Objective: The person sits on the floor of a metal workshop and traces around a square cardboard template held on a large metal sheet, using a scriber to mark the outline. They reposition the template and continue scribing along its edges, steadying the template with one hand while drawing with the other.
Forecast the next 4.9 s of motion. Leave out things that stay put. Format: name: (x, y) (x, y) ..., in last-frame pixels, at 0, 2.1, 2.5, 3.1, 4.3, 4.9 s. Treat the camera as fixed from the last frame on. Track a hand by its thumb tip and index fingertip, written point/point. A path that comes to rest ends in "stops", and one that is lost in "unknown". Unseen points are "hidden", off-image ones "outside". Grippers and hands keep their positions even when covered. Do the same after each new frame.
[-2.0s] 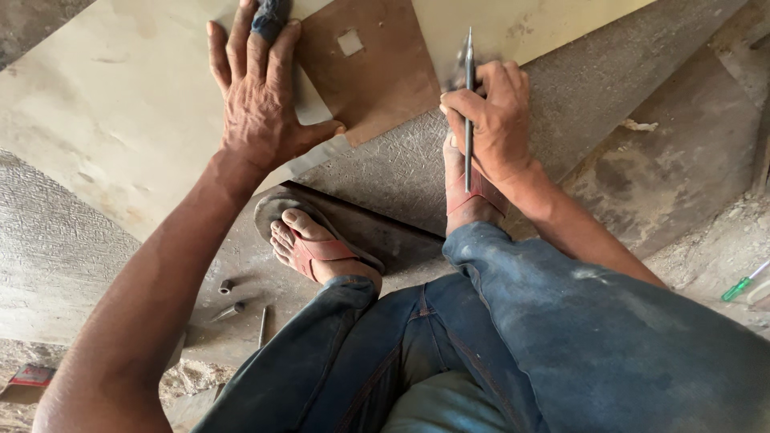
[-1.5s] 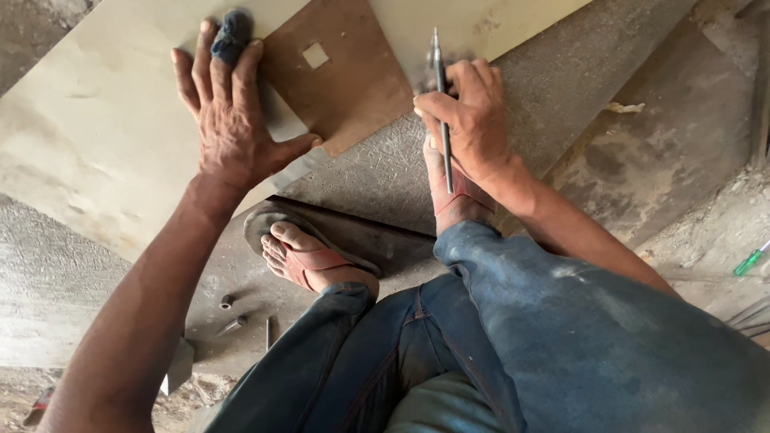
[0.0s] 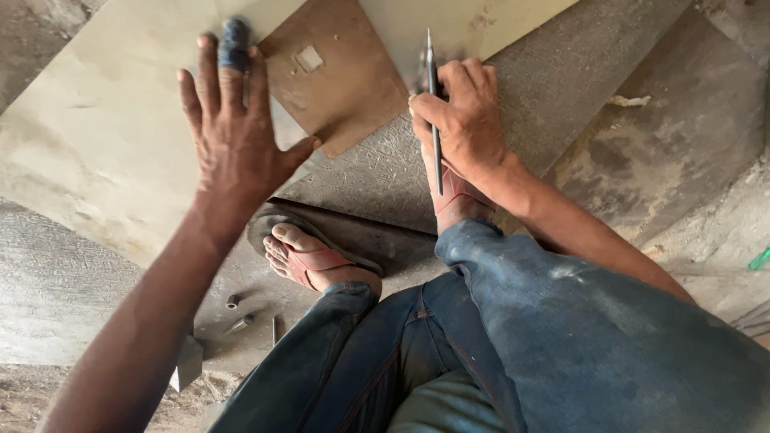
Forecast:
brown square template with a square hole: (332, 72) (323, 72) (328, 70) (320, 67) (312, 64) (311, 61)
pointed metal scriber: (434, 113) hidden outside outside outside outside
left hand: (316, 148)/(249, 49) (372, 74)/(359, 6) (374, 69)/(356, 8) (376, 66)/outside (367, 59)/outside (369, 63)/outside

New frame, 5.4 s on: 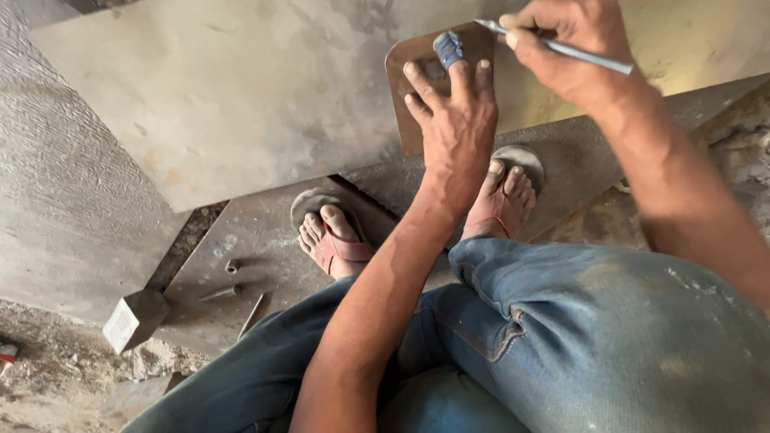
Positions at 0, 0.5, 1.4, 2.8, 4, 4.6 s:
brown square template with a square hole: (440, 88) (443, 97) (441, 85) (377, 140) (377, 140) (374, 147)
pointed metal scriber: (553, 46) (565, 70) (390, 109) (433, 173) (445, 177) (438, 184)
left hand: (470, 103)/(478, 57) (469, 107)/(476, 62) (482, 120)/(485, 78) (289, 178)/(272, 109) (213, 171)/(147, 145) (339, 183)/(318, 105)
right hand: (512, 35)/(510, 25) (524, 57)/(519, 46) (402, 136)/(393, 132) (419, 173)/(415, 158) (432, 173)/(426, 161) (432, 180)/(422, 171)

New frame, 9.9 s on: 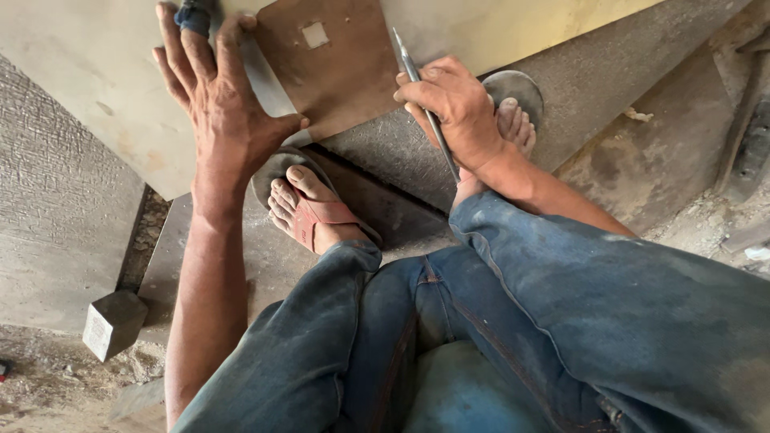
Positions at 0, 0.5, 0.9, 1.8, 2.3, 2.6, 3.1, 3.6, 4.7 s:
brown square template with a square hole: (331, 61) (331, 62) (331, 61) (331, 60) (331, 62) (331, 62) (287, 92) (298, 69) (333, 60)
left hand: (301, 123)/(241, 22) (307, 120)/(245, 21) (310, 120)/(248, 21) (310, 116)/(249, 21) (308, 117)/(242, 19) (287, 78)/(245, 27) (274, 81)/(240, 48) (272, 120)/(213, 11) (299, 124)/(251, 17)

